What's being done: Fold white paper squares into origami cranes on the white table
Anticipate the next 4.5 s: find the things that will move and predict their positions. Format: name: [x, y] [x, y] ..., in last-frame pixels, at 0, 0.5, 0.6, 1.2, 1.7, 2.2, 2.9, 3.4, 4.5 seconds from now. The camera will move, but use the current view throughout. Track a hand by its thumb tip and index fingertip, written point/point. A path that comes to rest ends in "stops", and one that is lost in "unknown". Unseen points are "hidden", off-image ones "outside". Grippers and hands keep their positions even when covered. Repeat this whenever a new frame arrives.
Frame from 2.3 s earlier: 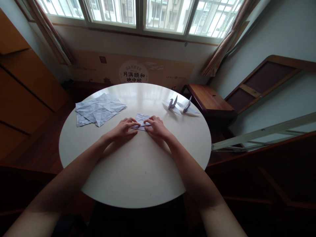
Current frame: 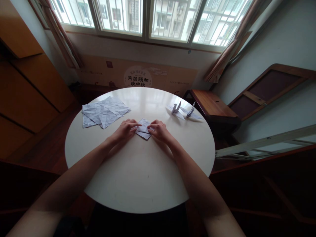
left hand: [137, 129]/[142, 127] [141, 133]/[141, 129] [141, 133]/[141, 127] [135, 127]/[140, 126] [141, 134]/[146, 132] [141, 136]/[144, 127] stops

